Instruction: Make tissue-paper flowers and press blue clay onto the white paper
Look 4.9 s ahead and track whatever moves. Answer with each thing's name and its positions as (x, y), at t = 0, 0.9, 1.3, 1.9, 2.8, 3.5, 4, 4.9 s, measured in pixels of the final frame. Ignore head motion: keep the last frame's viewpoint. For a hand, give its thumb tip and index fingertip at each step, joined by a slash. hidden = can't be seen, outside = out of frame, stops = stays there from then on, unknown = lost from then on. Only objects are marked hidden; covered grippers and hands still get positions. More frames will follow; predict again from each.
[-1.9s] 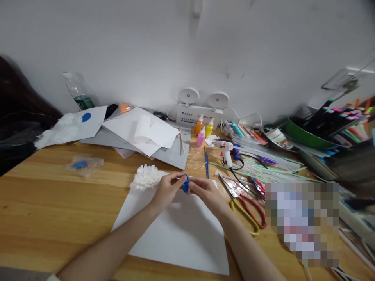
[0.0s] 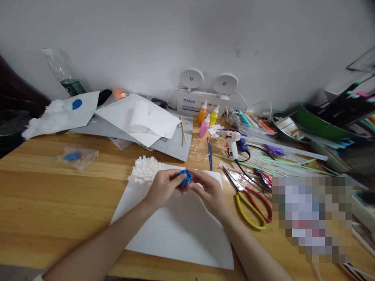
right hand: (188, 185)/(185, 170) (196, 180)/(186, 173) (190, 185)/(184, 168) (194, 180)/(189, 173) (185, 184)/(180, 168) (192, 183)/(186, 173) (208, 173)/(187, 167) (203, 172)/(192, 167)

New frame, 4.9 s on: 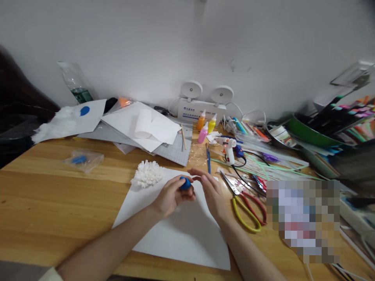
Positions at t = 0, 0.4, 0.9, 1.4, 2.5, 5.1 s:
left hand: (186, 176)/(192, 182) (189, 179)/(196, 180) (192, 181)/(196, 184) (178, 175)/(206, 172) (195, 216)/(214, 200) (194, 209)/(204, 183)
right hand: (202, 176)/(192, 171) (198, 170)/(189, 164) (175, 177)/(170, 167) (172, 197)/(172, 169) (194, 239)/(200, 187) (178, 247)/(182, 192)

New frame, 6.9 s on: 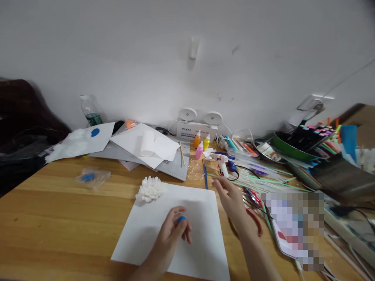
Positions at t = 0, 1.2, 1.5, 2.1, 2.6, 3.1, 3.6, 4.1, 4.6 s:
blue clay piece: (182, 220) (183, 194) (183, 194) (183, 195) (183, 195) (184, 196) (184, 196) (185, 195) (188, 197)
left hand: (186, 217)/(188, 214) (186, 197)/(185, 194) (186, 198)/(184, 194) (185, 179)/(186, 181) (200, 181)/(205, 174) (202, 184)/(205, 171) (201, 179)/(204, 169) (201, 176)/(202, 167) (185, 186)/(190, 184)
right hand: (216, 180)/(212, 179) (225, 185)/(220, 182) (219, 186)/(214, 183) (219, 185)/(214, 183) (223, 186)/(218, 183) (224, 186)/(219, 184) (220, 189)/(215, 186) (207, 194)/(201, 191) (201, 203)/(194, 201)

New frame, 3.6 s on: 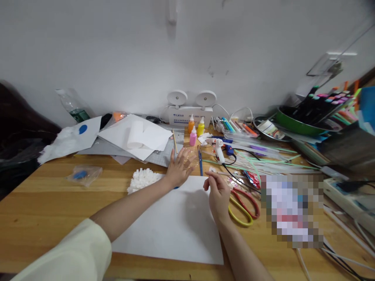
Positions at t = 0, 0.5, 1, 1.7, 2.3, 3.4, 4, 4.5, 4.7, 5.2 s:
blue clay piece: (176, 187) (178, 185) (176, 188) (176, 196) hidden (176, 199) (171, 195) (174, 195) stops
white paper sheet with tissue flower: (171, 215) (171, 215) (173, 221) (174, 230) (173, 231) stops
left hand: (194, 167)/(196, 156) (193, 165)/(195, 155) (172, 178)/(179, 175) (169, 220)/(170, 203) (168, 219)/(166, 211) (170, 217)/(168, 209) (172, 217)/(169, 196) (176, 220)/(175, 193) (175, 220)/(176, 194) (175, 224)/(179, 202)
right hand: (211, 176)/(206, 174) (199, 182)/(192, 180) (193, 192)/(186, 190) (175, 174)/(177, 177) (173, 180)/(170, 181) (172, 179)/(176, 180) (183, 195)/(177, 187) (182, 217)/(176, 200) (183, 213)/(178, 197) (185, 207)/(180, 195)

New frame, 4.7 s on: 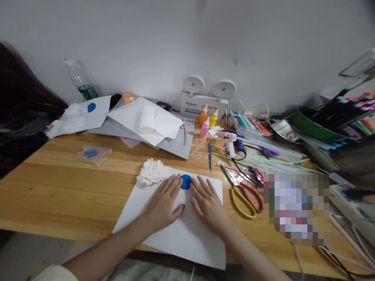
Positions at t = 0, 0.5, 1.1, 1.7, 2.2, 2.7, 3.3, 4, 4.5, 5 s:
left hand: (183, 205)/(186, 181) (183, 208)/(188, 189) (184, 209)/(187, 187) (186, 203)/(186, 184) (191, 200)/(193, 182) (188, 196)/(189, 179) (184, 204)/(184, 183) (193, 203)/(190, 180) (195, 202)/(194, 186) (198, 205)/(198, 188)
right hand: (192, 199)/(187, 184) (193, 194)/(188, 182) (192, 198)/(188, 183) (196, 198)/(194, 179) (194, 201)/(194, 179) unknown

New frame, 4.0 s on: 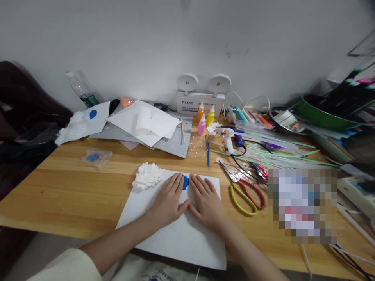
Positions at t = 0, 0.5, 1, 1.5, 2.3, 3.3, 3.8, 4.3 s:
blue clay piece: (185, 182) (186, 179) (177, 178) (180, 178) (183, 178) stops
left hand: (188, 201)/(186, 178) (191, 200)/(190, 185) (194, 203)/(194, 186) (192, 202)/(194, 183) (185, 211)/(190, 196) (188, 214)/(193, 200) (182, 210)/(190, 195) (181, 210)/(188, 198)
right hand: (189, 201)/(189, 178) (193, 200)/(188, 181) (198, 192)/(193, 176) stops

